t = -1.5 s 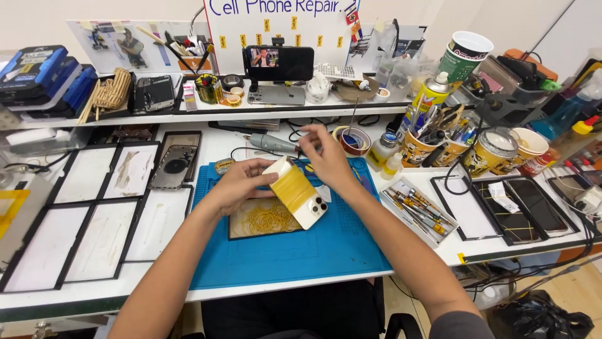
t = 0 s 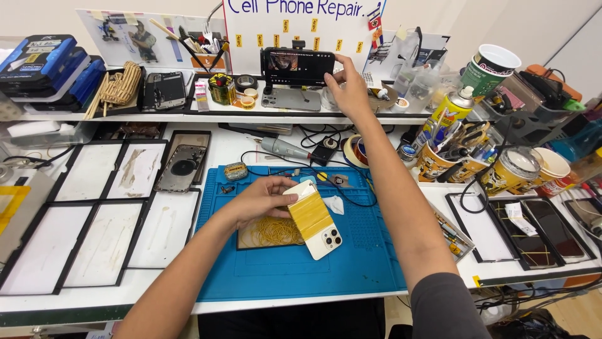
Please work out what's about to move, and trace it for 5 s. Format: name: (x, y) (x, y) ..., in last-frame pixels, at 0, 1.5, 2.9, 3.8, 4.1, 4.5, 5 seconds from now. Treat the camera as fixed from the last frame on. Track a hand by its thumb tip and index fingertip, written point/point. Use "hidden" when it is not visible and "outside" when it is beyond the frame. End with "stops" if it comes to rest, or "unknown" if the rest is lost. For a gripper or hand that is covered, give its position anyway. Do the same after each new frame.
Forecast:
white phone wrapped in yellow rubber bands: (312, 218) (307, 199) (320, 189) (321, 188) (321, 189) (311, 210) (322, 191)
yellow rubber band: hidden hidden hidden (292, 221) (291, 209) (283, 175) hidden
left hand: (297, 199)/(302, 189) (290, 180)/(288, 166) (309, 222)/(313, 212) (299, 216)/(306, 200) (293, 204)/(298, 187) (279, 173)/(279, 160) (301, 220)/(307, 206)
right hand: (326, 76)/(334, 57) (302, 138)/(309, 119) (322, 174)/(319, 178) (326, 169)/(321, 178) (325, 173)/(320, 178) (309, 196)/(305, 182) (323, 174)/(317, 174)

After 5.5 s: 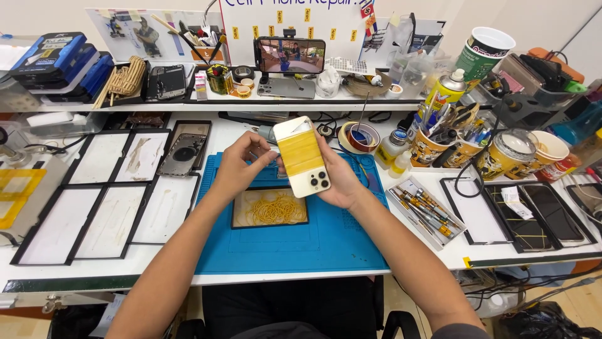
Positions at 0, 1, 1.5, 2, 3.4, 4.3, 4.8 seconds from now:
white phone wrapped in yellow rubber bands: (302, 156) (288, 164) (287, 163) (288, 163) (292, 171) (285, 158) (305, 156)
left hand: (276, 152)/(268, 148) (274, 154)/(275, 151) (274, 155)/(275, 153) (274, 155)/(274, 152) (275, 157)/(276, 155) (275, 156)/(276, 154) (253, 145)/(256, 149)
right hand: (316, 139)/(295, 132) (288, 165)/(281, 149) (289, 165)/(281, 150) (288, 166)/(282, 147) (291, 164)/(282, 152) (285, 159)/(279, 146) (309, 142)/(302, 139)

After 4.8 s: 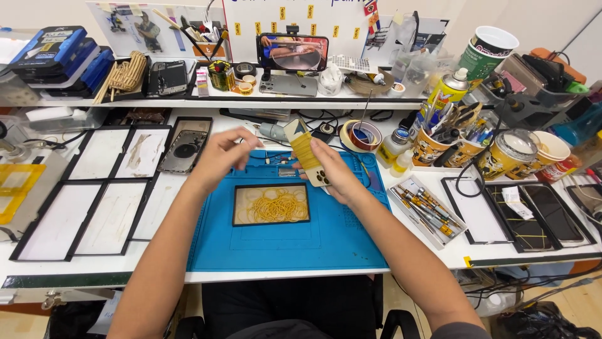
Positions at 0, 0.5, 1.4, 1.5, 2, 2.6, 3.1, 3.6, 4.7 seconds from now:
white phone wrapped in yellow rubber bands: (307, 153) (307, 152) (304, 156) (304, 156) (295, 163) (296, 164) (296, 161) (284, 154) (306, 156)
left hand: (255, 141)/(258, 146) (290, 183)/(288, 180) (290, 208)/(288, 205) (285, 201)/(284, 200) (273, 153)/(271, 150) (271, 154)/(273, 151) (276, 158)/(275, 154) (273, 146)/(275, 147) (281, 173)/(283, 170)
right hand: (311, 139)/(303, 136) (310, 136)/(304, 135) (306, 139)/(301, 140) (307, 140)/(301, 139) (298, 149)/(285, 146) (297, 151)/(285, 147) (302, 147)/(286, 145) (284, 157)/(278, 145) (309, 139)/(302, 138)

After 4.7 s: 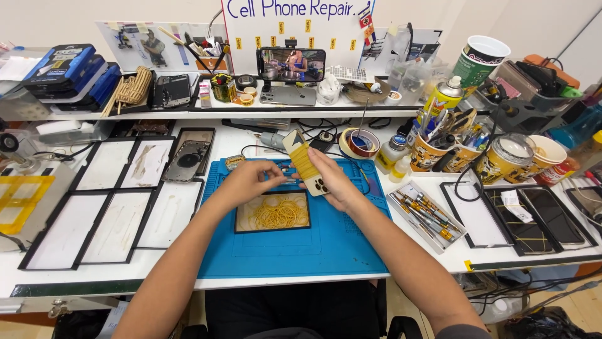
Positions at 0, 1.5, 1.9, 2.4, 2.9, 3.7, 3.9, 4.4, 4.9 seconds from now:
white phone wrapped in yellow rubber bands: (306, 164) (295, 174) (296, 176) (297, 173) (295, 170) (285, 165) (296, 171) (310, 163) (310, 163)
left hand: (282, 180)/(284, 177) (277, 166)/(276, 163) (278, 167)/(277, 164) (277, 166)/(277, 161) (274, 165)/(274, 162) (264, 148)/(268, 150) (241, 134)/(245, 135) (287, 201)/(290, 202) (281, 206)/(280, 201)
right hand: (308, 147)/(302, 146) (296, 163)/(286, 158) (295, 164)/(285, 159) (294, 162)/(286, 156) (299, 159)/(288, 155) (288, 166)/(281, 159) (300, 159)/(287, 156) (313, 144)/(307, 147) (311, 144)/(306, 146)

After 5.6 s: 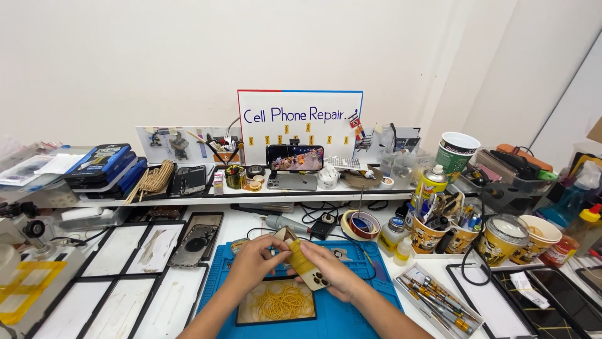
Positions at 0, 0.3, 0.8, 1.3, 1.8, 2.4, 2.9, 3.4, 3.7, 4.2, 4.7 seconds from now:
white phone wrapped in yellow rubber bands: (302, 259) (300, 258) (301, 258) (302, 254) (296, 255) (297, 256) (313, 246) (304, 251) (299, 258) stops
left hand: (290, 254)/(288, 253) (289, 251)/(288, 252) (287, 250)/(285, 252) (287, 256)/(287, 246) (274, 236)/(279, 239) (256, 224)/(261, 226) (283, 289)/(288, 291) (281, 260)/(285, 254) (281, 252)/(280, 247) stops
right hand: (300, 245)/(289, 245) (301, 245)/(288, 244) (301, 244)/(288, 244) (297, 240)/(292, 236) (293, 249)/(287, 244) (297, 248)/(290, 242) (315, 228)/(313, 232) (305, 234)/(299, 235) (298, 243)/(290, 241) stops

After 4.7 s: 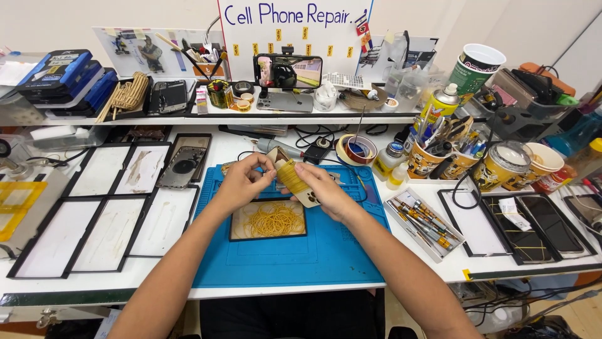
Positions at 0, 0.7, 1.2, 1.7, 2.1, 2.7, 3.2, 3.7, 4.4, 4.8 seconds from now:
white phone wrapped in yellow rubber bands: (293, 177) (295, 174) (304, 171) (291, 181) (291, 181) (291, 178) (290, 179) (290, 181) (288, 169) (304, 167)
left hand: (274, 174)/(272, 169) (237, 138)/(241, 140) (281, 213)/(282, 207) (273, 174)/(274, 171) (272, 172)/(272, 171) (277, 174)/(277, 168) (273, 174)/(274, 169) (274, 178)/(274, 171) (215, 132)/(222, 139) (278, 181)/(281, 193)
right hand: (294, 163)/(284, 162) (295, 163)/(290, 161) (301, 155)/(300, 157) (286, 168)/(281, 165) (288, 168)/(281, 165) (290, 167)/(283, 162) (289, 168)/(283, 163) (288, 169)/(280, 166) (289, 170)/(286, 161) (302, 154)/(302, 154)

